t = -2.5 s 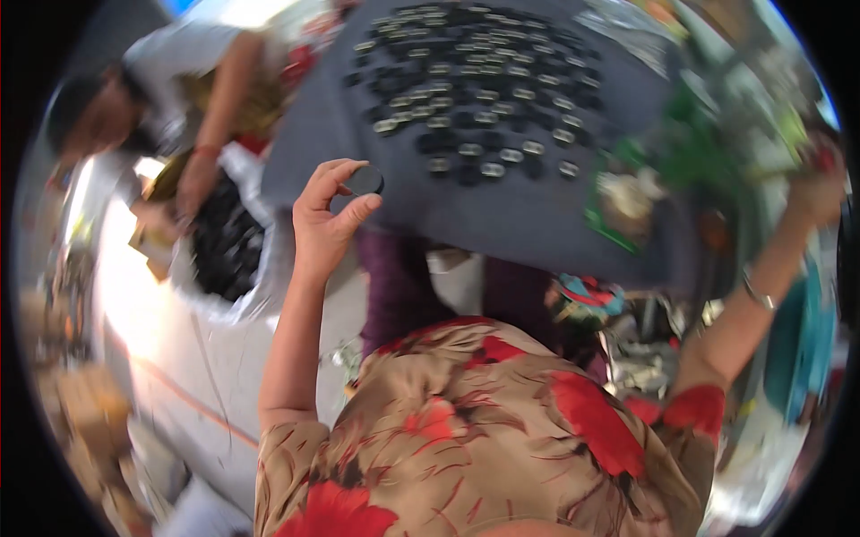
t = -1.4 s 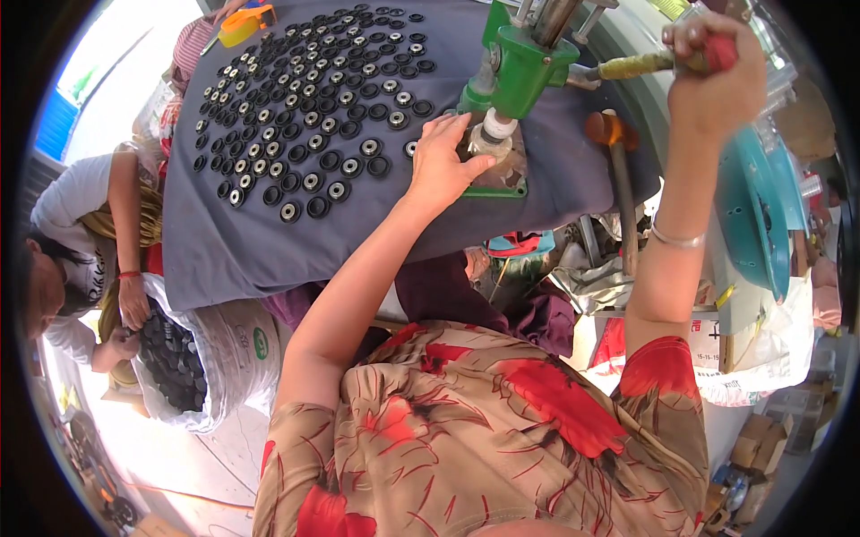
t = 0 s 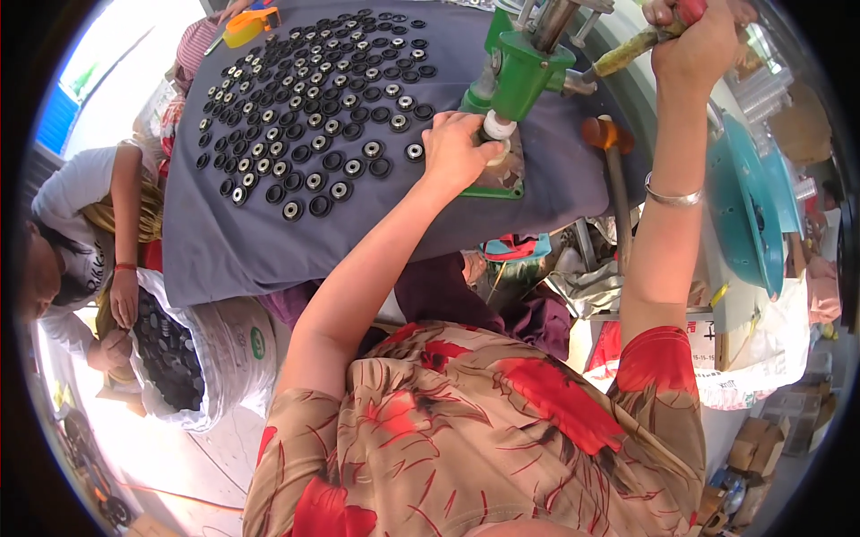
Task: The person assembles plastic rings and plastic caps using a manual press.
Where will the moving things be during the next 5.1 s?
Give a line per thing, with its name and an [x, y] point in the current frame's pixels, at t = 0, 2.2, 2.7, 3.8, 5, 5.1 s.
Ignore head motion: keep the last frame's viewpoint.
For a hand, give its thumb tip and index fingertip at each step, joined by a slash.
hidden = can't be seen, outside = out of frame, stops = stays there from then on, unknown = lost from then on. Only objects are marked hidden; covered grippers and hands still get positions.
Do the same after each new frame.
press lever with red grip: [625, 54] [647, 51] stops
black plastic cap: [481, 137] [144, 326] [155, 333] hidden hidden hidden
left hand: [494, 151]/[485, 123] [149, 324]/[126, 328] [150, 342]/[147, 334] [151, 348]/[141, 329] [208, 248]/[192, 249] [208, 248]/[192, 249]
right hand: outside [693, 5]/[686, 2] [697, 3]/[685, 0] stops

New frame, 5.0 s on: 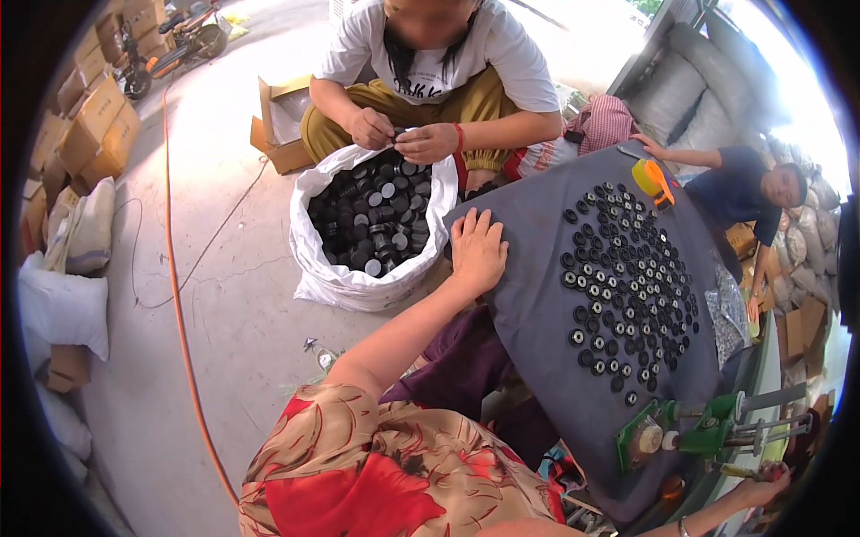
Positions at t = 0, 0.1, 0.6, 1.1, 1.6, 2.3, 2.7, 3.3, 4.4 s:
left hand: [504, 245]/[498, 227] [503, 245]/[498, 227] [502, 245]/[500, 225] [503, 244]/[499, 227] [501, 244]/[497, 226] [498, 241]/[494, 221] [469, 247]/[471, 238] [354, 276]/[355, 272] [346, 255]/[346, 250]

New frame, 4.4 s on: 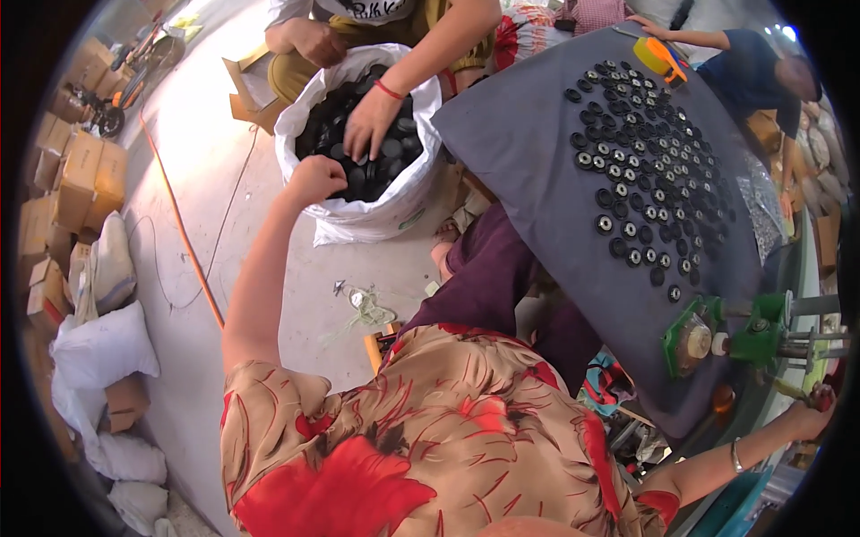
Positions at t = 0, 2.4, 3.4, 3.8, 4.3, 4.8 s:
press lever with red grip: hidden [790, 411] [787, 386] [788, 387] [787, 394] [745, 415]
black plastic cap: hidden [439, 120] [697, 323] stops
left hand: [342, 186]/[341, 182] [436, 137]/[440, 107] [691, 338]/[702, 314] [687, 338]/[701, 311] [690, 343]/[707, 323] [689, 345]/[708, 320]

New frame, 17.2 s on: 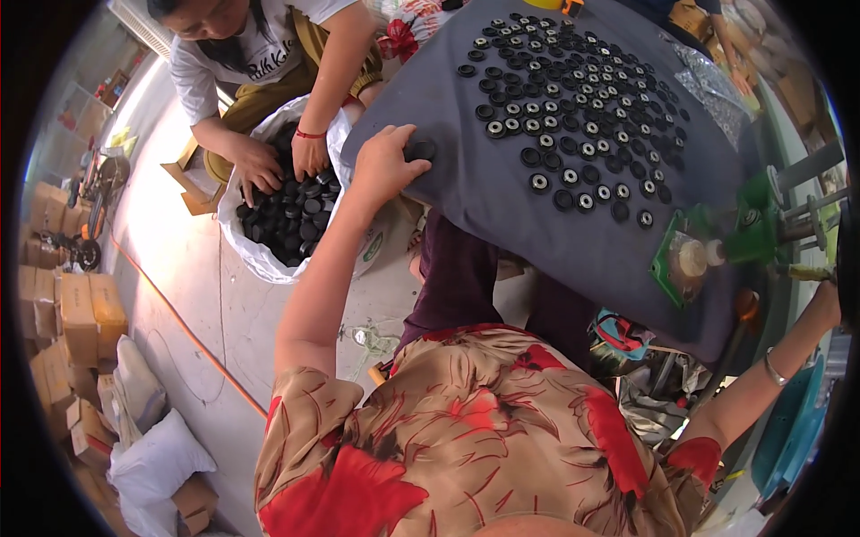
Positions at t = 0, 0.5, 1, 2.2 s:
black plastic cap: [421, 150] [423, 141] [466, 148] [686, 244]
left hand: [424, 165]/[421, 136] [428, 158]/[421, 136] [461, 170]/[474, 128] [687, 267]/[695, 243]

